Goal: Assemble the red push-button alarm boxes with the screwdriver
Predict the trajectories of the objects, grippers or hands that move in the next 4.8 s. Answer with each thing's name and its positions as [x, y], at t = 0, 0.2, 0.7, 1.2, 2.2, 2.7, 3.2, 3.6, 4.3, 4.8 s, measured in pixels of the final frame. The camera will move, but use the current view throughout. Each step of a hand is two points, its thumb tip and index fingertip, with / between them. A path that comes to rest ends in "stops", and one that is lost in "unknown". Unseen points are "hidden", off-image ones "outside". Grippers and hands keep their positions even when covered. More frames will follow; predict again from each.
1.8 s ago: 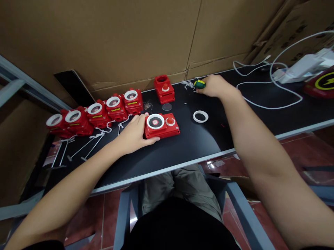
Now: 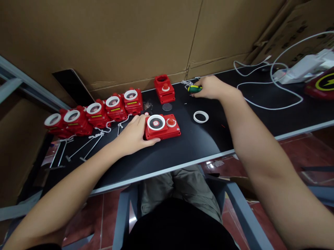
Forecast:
green and yellow screwdriver: [196, 89] [194, 91] [199, 86] [199, 86] [202, 90] [201, 94] [185, 95] [180, 99] [178, 104] [175, 105]
small silver screw: hidden hidden hidden hidden hidden hidden [176, 103] [171, 107] [173, 115] hidden
right hand: [193, 97]/[194, 93] [191, 98]/[193, 95] [195, 94]/[198, 92] [193, 95]/[197, 94] [193, 101]/[202, 99] [198, 103]/[205, 101] [176, 107]/[179, 106] [174, 112]/[174, 109] [171, 119]/[175, 115] [169, 121]/[177, 116]

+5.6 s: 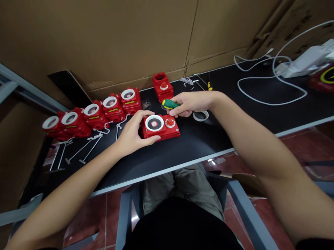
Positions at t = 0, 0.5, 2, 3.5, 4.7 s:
green and yellow screwdriver: [173, 105] [187, 75] [196, 78] [186, 81] [162, 84]
small silver screw: hidden [172, 116] [174, 116] [172, 115] [165, 114]
right hand: [167, 120]/[174, 114] [185, 41]/[185, 83] [209, 26]/[194, 87] [193, 30]/[180, 80] [146, 72]/[155, 78]

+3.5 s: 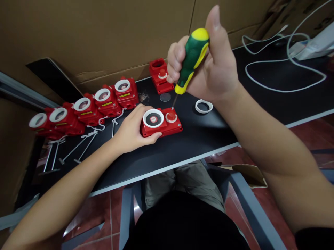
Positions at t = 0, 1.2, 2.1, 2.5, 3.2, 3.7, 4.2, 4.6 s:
green and yellow screwdriver: [190, 64] [159, 69] [169, 69] [172, 63] [173, 66] stops
small silver screw: [173, 108] [164, 107] [167, 108] stops
right hand: outside/[183, 63] [139, 51]/[151, 62] [162, 30]/[163, 63] outside/[157, 64] outside/[166, 60] outside/[163, 68] outside/[168, 64] [177, 16]/[163, 59]

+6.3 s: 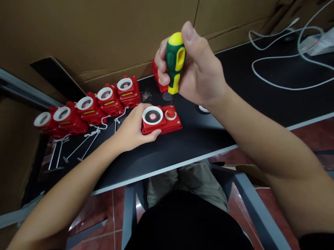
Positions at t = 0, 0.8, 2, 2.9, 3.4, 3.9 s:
green and yellow screwdriver: [175, 65] [177, 64] [179, 66] [182, 65] [183, 68] [183, 70]
left hand: [159, 131]/[154, 110] [160, 132]/[154, 110] [160, 133]/[155, 110] [161, 134]/[157, 110] [164, 135]/[157, 110] [165, 136]/[157, 110]
right hand: outside/[162, 58] outside/[168, 52] [176, 15]/[172, 62] [182, 10]/[168, 62] unknown

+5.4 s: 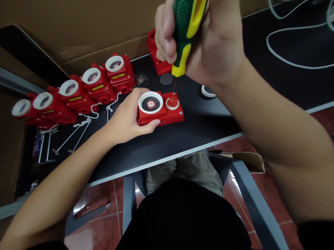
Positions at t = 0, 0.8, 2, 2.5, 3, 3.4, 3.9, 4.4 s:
red alarm box with white speaker ring: [161, 110] [161, 110] [162, 111] [163, 111] [159, 107] [154, 104] stops
green and yellow screwdriver: [186, 33] [186, 33] [188, 37] [189, 38] [191, 45] [193, 50] [177, 78] [181, 80]
small silver screw: [174, 93] [174, 94] [176, 95] [177, 96] [168, 89] hidden hidden hidden
left hand: [159, 124]/[153, 96] [159, 124]/[153, 96] [160, 126]/[154, 98] [160, 125]/[155, 99] [159, 121]/[148, 97] [153, 114]/[137, 87] [152, 114]/[143, 94] [153, 116]/[146, 96]

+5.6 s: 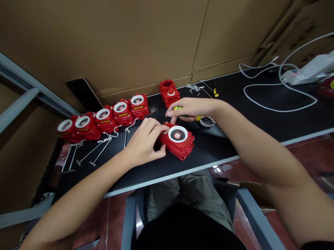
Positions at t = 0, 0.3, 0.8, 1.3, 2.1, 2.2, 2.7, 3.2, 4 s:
red alarm box with white speaker ring: [176, 140] [174, 139] [173, 136] [168, 134] [163, 134] stops
green and yellow screwdriver: [188, 114] [185, 119] [218, 78] [203, 87] [201, 90] [199, 91] [200, 128] [196, 136] [197, 143]
small silver screw: hidden hidden hidden hidden [184, 90] [180, 90] [176, 125] [177, 132] [179, 137]
left hand: [163, 142]/[168, 131] [170, 150]/[169, 129] [171, 146]/[170, 127] [165, 144]/[161, 130] [167, 140]/[164, 120] [167, 141]/[166, 123] [169, 141]/[167, 126] stops
right hand: [163, 119]/[169, 120] [161, 122]/[165, 124] [211, 82]/[213, 83] [195, 95]/[201, 90] [185, 93]/[186, 93] [181, 96]/[182, 95] [177, 125]/[176, 127] [181, 134]/[177, 136] [182, 139]/[184, 141]

